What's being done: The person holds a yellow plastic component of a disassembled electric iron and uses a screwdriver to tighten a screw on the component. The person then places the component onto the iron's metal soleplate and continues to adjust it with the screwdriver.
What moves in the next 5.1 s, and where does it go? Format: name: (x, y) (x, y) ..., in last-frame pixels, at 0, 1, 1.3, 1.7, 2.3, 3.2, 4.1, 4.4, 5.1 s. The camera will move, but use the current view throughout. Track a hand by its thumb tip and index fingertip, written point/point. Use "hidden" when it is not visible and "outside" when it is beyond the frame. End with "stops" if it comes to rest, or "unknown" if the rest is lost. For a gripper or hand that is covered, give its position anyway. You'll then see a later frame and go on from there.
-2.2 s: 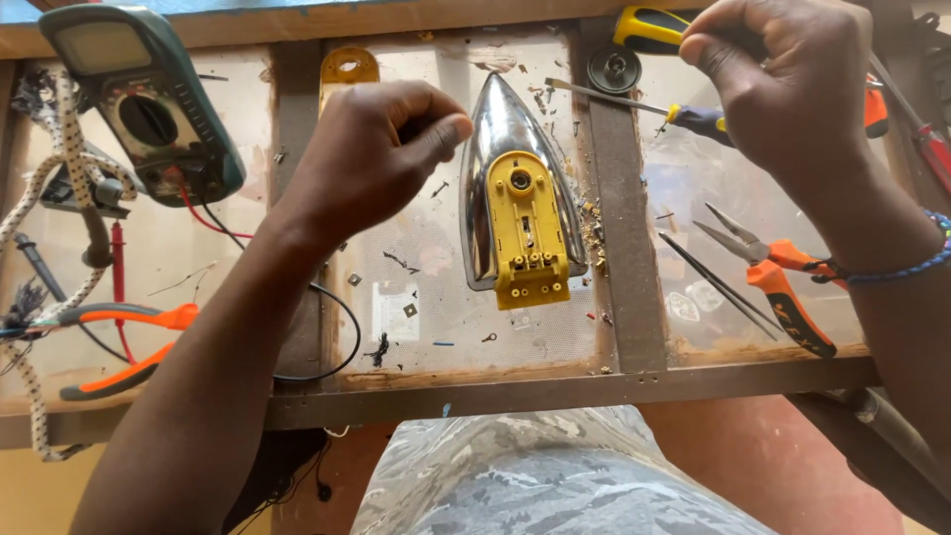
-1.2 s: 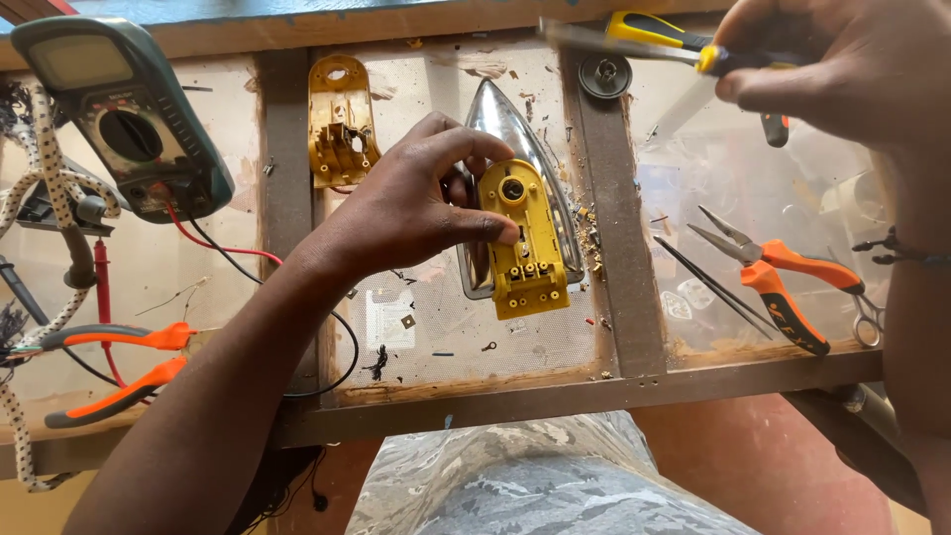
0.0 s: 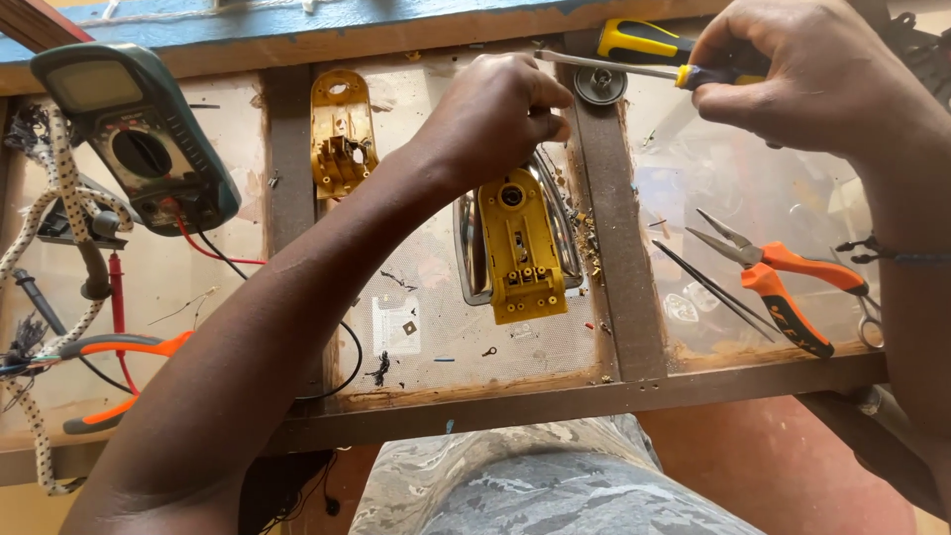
screwdriver with blue and yellow handle: (682, 76) (672, 144) stops
left hand: (570, 129)/(576, 103) (502, 225)/(493, 168) (507, 225)/(498, 171) (504, 228)/(504, 173) (501, 309)/(515, 166) (500, 311)/(511, 168) (500, 314)/(511, 168) (500, 312)/(512, 167) (477, 216)/(459, 102)
right hand: (706, 98)/(695, 79) (557, 261)/(532, 158) (534, 263)/(514, 171) (549, 290)/(508, 172) (550, 297)/(512, 172) (529, 275)/(536, 266) (518, 291)/(521, 277) (517, 286)/(518, 274) (641, 77)/(632, 79)

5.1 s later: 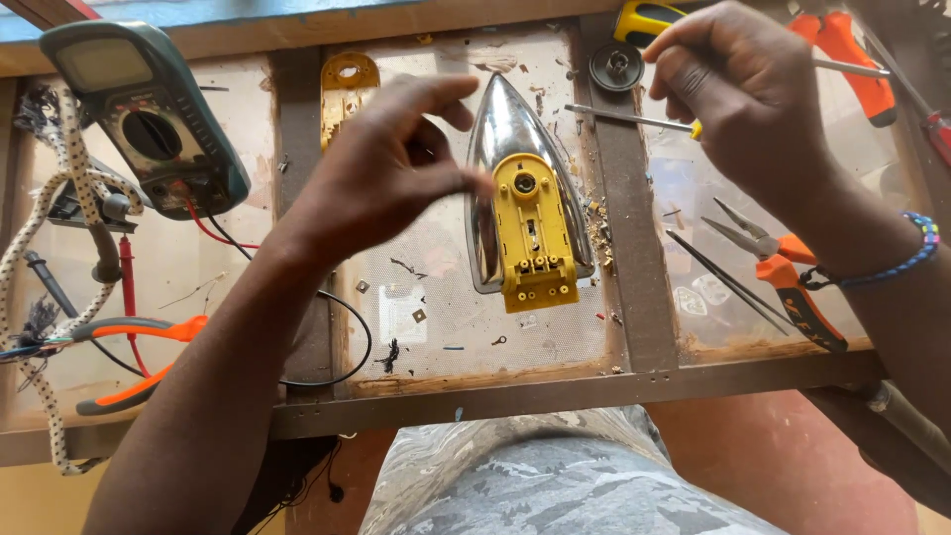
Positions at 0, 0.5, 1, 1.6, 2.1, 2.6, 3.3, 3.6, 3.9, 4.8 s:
amber plastic cover with round hole: (346, 97) (338, 122) (351, 98) (369, 116) (369, 115) (367, 116) (362, 119) (361, 120) (365, 117) (378, 87)
left hand: (492, 201)/(475, 82) (338, 97)/(344, 85) (345, 143)/(364, 113) (365, 153)/(376, 122) (340, 137)/(375, 114) (334, 136)/(375, 119) (338, 129)/(372, 122) (362, 110)/(376, 109) (390, 128)/(376, 127) (459, 139)/(445, 136)
right hand: (662, 58)/(653, 60) (623, 111)/(613, 109) (619, 113)/(612, 113) (621, 114)/(612, 114) (620, 112)/(611, 112) stops

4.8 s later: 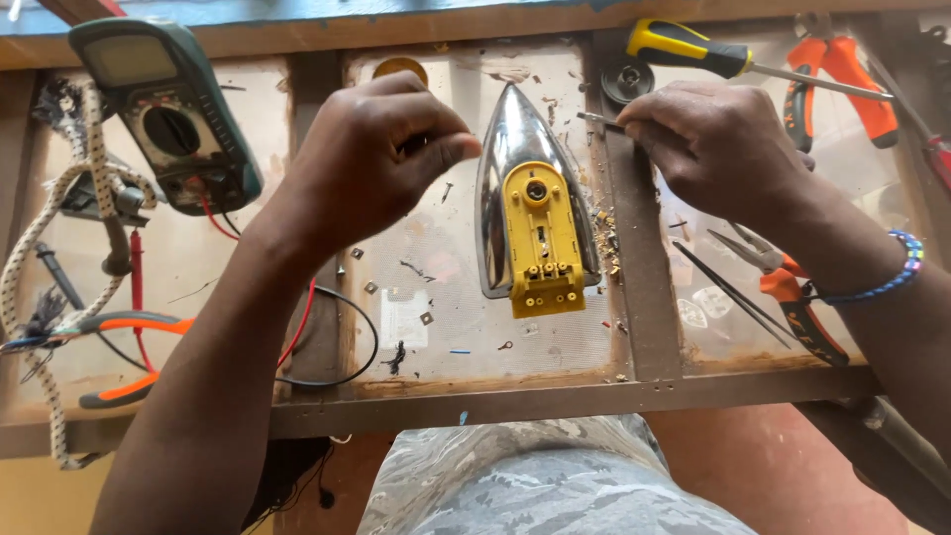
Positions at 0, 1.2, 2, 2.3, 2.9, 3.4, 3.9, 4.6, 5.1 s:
left hand: (476, 148)/(462, 144) (510, 256)/(521, 160) (509, 258)/(521, 164) (509, 253)/(520, 161) (441, 122)/(436, 97) (344, 100)/(385, 112) (359, 113)/(403, 119) (409, 134)/(388, 124) (411, 138)/(391, 126)
right hand: (635, 121)/(625, 123) (584, 288)/(563, 170) (585, 284)/(558, 179) (586, 286)/(560, 177) (588, 290)/(558, 176) (590, 290)/(557, 181) (587, 287)/(561, 180) (586, 276)/(558, 181) (589, 275)/(558, 181)

